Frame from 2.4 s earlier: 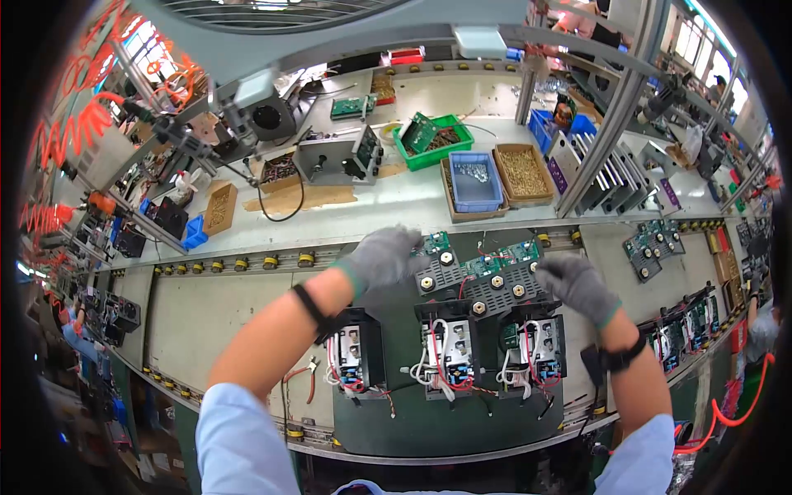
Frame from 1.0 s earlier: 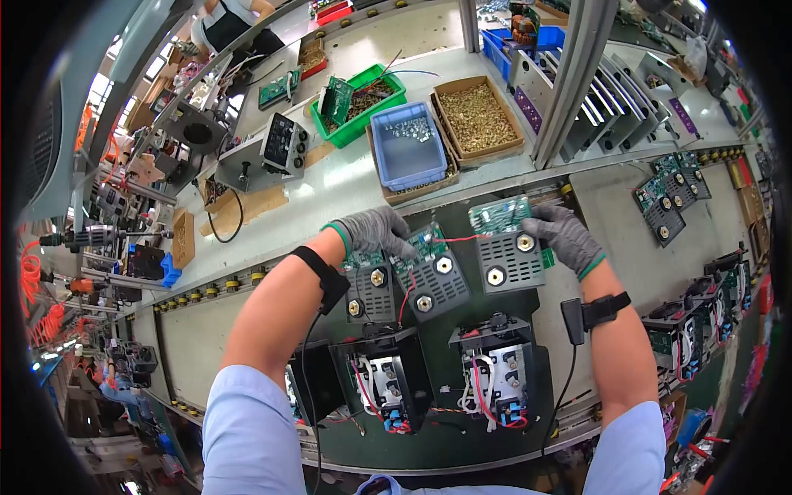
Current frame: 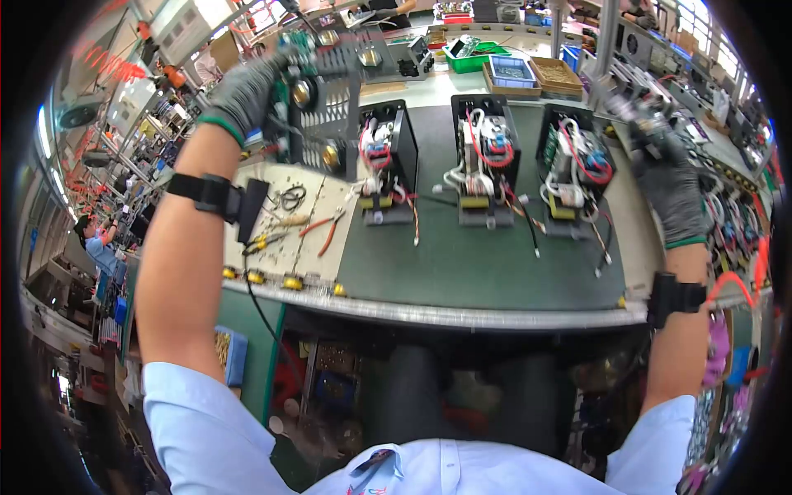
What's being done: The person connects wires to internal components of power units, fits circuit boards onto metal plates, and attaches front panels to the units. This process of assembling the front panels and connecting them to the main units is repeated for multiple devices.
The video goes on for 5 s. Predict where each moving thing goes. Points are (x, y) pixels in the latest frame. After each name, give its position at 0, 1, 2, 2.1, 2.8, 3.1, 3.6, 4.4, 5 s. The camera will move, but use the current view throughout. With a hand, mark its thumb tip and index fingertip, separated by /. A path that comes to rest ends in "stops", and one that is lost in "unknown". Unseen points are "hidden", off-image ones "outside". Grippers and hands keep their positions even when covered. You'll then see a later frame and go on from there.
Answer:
black front panel with green circuit board: (316, 114) (394, 257) stops
black front panel with green circuit board: (353, 59) (462, 266) stops
black front panel with green circuit board: (637, 114) (546, 255) stops
left hand: (295, 50)/(292, 69) (440, 282)/(423, 281) (440, 373)/(442, 373) (418, 379)/(421, 380) (446, 386)/(446, 387) (455, 390)/(454, 391) (384, 356)/(387, 355) (474, 393)/(474, 384) (488, 410)/(489, 400)
right hand: (666, 134)/(648, 124) (550, 280)/(543, 278) (601, 291)/(604, 285) (611, 286)/(608, 272) (591, 316)/(570, 332) (528, 320)/(514, 337) (392, 314)/(391, 330) (681, 459)/(675, 456) (706, 413)/(714, 401)

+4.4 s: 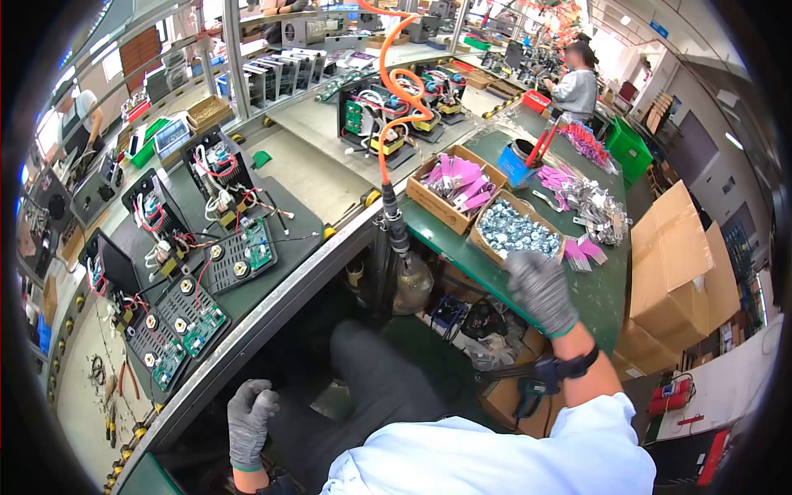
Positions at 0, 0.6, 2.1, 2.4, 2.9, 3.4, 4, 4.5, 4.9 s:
bunch of pink-sleeved metal strips: hidden hidden (473, 156) (495, 141) (447, 206) (328, 279) (202, 367) (126, 384) (105, 380)
left hand: (267, 392)/(267, 387) (296, 395)/(292, 389) (356, 347)/(348, 342) (394, 308)/(389, 306) (437, 200)/(454, 205) (344, 292)/(342, 275) (208, 388)/(227, 366) (134, 396)/(149, 387) (110, 388)/(119, 391)
right hand: (508, 263)/(506, 267) (508, 218)/(507, 205) (475, 159)/(471, 153) (496, 133)/(495, 130) (464, 243)/(453, 227) (514, 248)/(528, 230) (539, 194)/(536, 203) (504, 232)/(512, 220) (533, 200)/(529, 201)

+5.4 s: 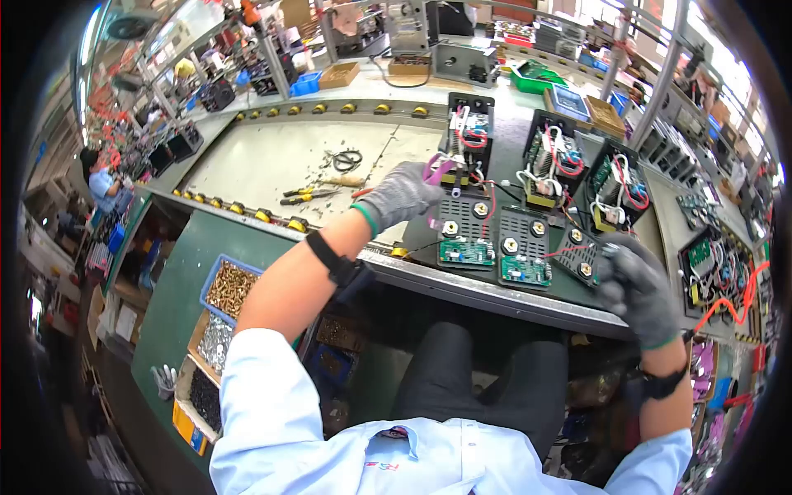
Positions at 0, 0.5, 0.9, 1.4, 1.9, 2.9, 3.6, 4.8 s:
left hand: (447, 195)/(438, 191) (457, 191)/(443, 181) (453, 187)/(443, 187) (453, 182)/(434, 171) (452, 187)/(441, 185) stops
right hand: (609, 241)/(585, 237) (463, 218)/(467, 211) (449, 217)/(457, 211) (447, 226)/(448, 200) (456, 228)/(451, 198) (453, 226)/(454, 202) (446, 224)/(454, 199) (441, 225)/(444, 205)

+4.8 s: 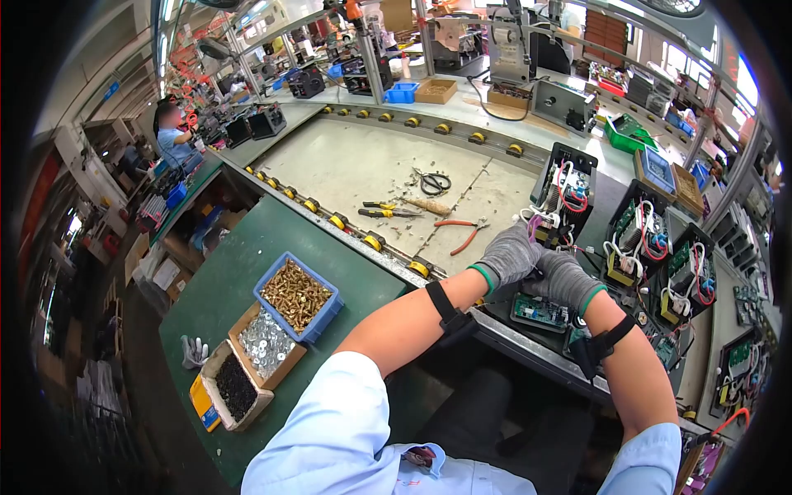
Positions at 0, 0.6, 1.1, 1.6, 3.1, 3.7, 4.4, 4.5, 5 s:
left hand: (534, 245)/(526, 239) (541, 246)/(530, 237) (542, 247)/(523, 235) (541, 246)/(524, 232) (590, 295)/(585, 282) (608, 288)/(594, 283) (600, 289)/(596, 278) stops
right hand: (520, 286)/(526, 265) (525, 285)/(532, 264) (522, 270)/(514, 259) (525, 287)/(526, 260) (653, 343)/(649, 330) (602, 328)/(603, 313) (585, 315)/(587, 304) (586, 314)/(589, 299) (587, 313)/(591, 288)

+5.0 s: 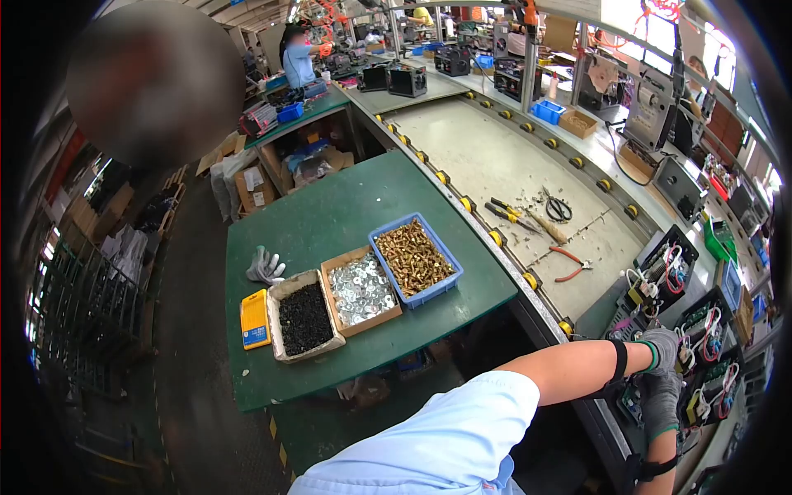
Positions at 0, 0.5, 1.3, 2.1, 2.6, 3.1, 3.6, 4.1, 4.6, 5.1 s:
bunch of pink-sleeved metal strips: hidden hidden (676, 340) hidden hidden hidden hidden (678, 335) (702, 407) (674, 433)
left hand: (660, 368)/(659, 357) (662, 367)/(662, 352) (668, 364)/(659, 351) (672, 366)/(666, 346) (664, 368)/(660, 352) (671, 365)/(661, 350) (668, 363)/(660, 346) (670, 360)/(660, 348) (694, 412)/(690, 401) (684, 427)/(682, 419)

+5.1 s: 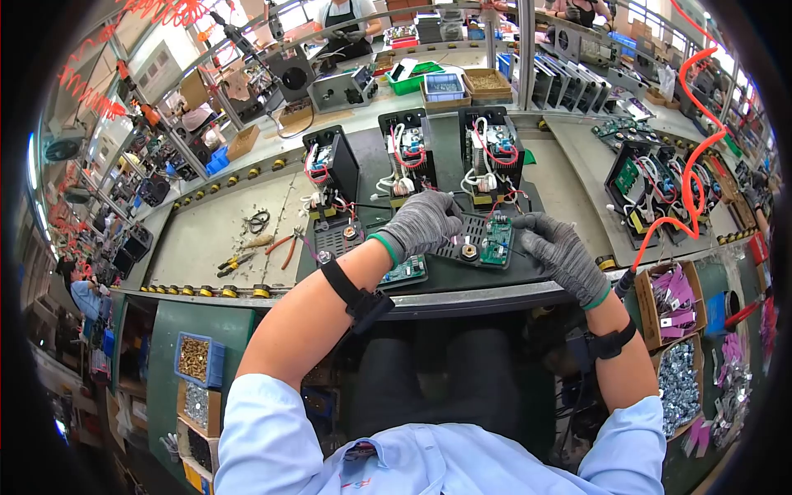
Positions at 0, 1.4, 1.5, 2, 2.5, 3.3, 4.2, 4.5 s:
right hand: (524, 237)/(518, 232) (510, 247)/(505, 243) (489, 251)/(490, 242) (468, 249)/(466, 231) (469, 251)/(466, 241) (465, 249)/(463, 236) (464, 252)/(468, 232) (470, 252)/(468, 231)

